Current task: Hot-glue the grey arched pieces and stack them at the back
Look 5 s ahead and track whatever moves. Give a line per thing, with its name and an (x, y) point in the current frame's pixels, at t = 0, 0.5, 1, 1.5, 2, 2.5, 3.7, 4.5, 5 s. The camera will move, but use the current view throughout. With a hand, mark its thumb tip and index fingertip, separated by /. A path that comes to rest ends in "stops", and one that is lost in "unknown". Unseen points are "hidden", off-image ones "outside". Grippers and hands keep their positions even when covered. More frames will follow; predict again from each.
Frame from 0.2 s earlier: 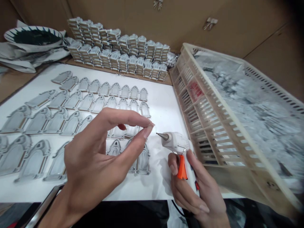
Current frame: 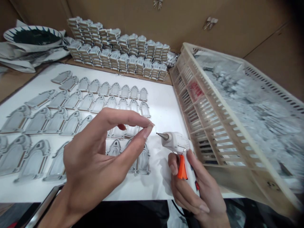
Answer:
tiny white piece: (153, 124) (153, 125) (153, 125) (153, 125) (151, 129) (150, 131) (153, 133) (152, 133) (149, 130)
left hand: (142, 127)/(147, 124) (142, 127)/(148, 123) (143, 129)/(148, 123) (142, 130)/(148, 125) (140, 133)/(149, 127) (139, 136)/(147, 128) (143, 139)/(149, 132) (142, 140)/(148, 131) (138, 135)/(146, 128)

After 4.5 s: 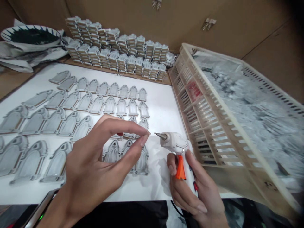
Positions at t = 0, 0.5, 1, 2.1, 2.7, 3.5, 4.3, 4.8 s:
tiny white piece: (150, 133) (147, 130) (150, 129) (149, 128) (149, 128) (147, 127) (149, 131) (150, 133)
left hand: (140, 140)/(146, 132) (136, 136)/(144, 129) (139, 134)/(146, 127) (139, 133)/(148, 125) (138, 133)/(147, 125) (137, 133)/(145, 125) (138, 137)/(145, 128) (139, 138)/(147, 130)

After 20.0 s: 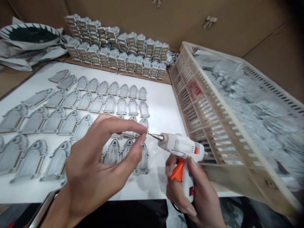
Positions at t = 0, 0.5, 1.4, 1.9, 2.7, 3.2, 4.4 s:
tiny white piece: (147, 132) (145, 133) (143, 130) (143, 129) (143, 130) (138, 130) hidden
left hand: (137, 139)/(146, 129) (139, 139)/(145, 129) (137, 134)/(143, 128) (136, 134)/(141, 129) (135, 133)/(143, 127) (130, 132)/(137, 129) (116, 142)/(130, 121)

